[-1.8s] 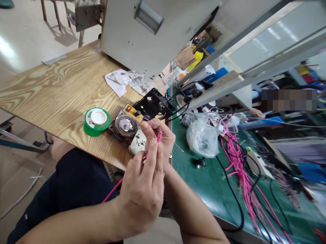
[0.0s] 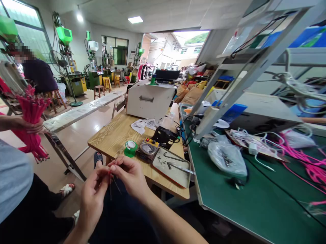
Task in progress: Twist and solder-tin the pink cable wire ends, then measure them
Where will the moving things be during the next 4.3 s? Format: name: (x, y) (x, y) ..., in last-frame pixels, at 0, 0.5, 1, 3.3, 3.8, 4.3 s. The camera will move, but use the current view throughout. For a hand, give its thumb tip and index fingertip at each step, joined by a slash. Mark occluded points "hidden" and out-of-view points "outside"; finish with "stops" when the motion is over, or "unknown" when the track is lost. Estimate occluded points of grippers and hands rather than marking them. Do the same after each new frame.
pink cable: (110, 174) (108, 168) (108, 163) (154, 199) (150, 200) (137, 199)
right hand: (110, 166)/(113, 169) (107, 164)/(112, 167) (105, 158)/(110, 161) (195, 214)/(167, 199) (185, 189)/(162, 191) (164, 189)/(144, 197)

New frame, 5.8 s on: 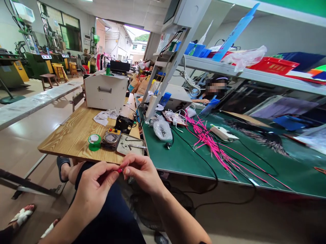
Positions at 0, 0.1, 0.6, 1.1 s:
pink cable: (120, 171) (118, 170) (104, 167) (89, 173)
left hand: (118, 170)/(123, 172) (117, 171)/(122, 171) (100, 167)/(108, 168) (92, 170)/(90, 178)
right hand: (123, 171)/(122, 168) (121, 170)/(121, 168) (105, 164)/(107, 167) (90, 174)/(92, 174)

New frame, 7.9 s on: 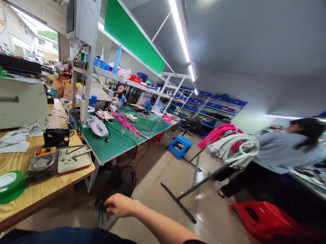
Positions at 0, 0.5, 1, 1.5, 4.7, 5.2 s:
right hand: (109, 213)/(104, 209) (111, 215)/(106, 212) (100, 208)/(96, 213) (99, 194)/(95, 197) unknown

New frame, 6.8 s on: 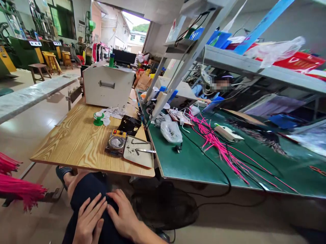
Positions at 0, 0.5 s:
left hand: (98, 218)/(106, 207) (106, 215)/(111, 201)
right hand: (107, 208)/(104, 197) (113, 202)/(110, 196)

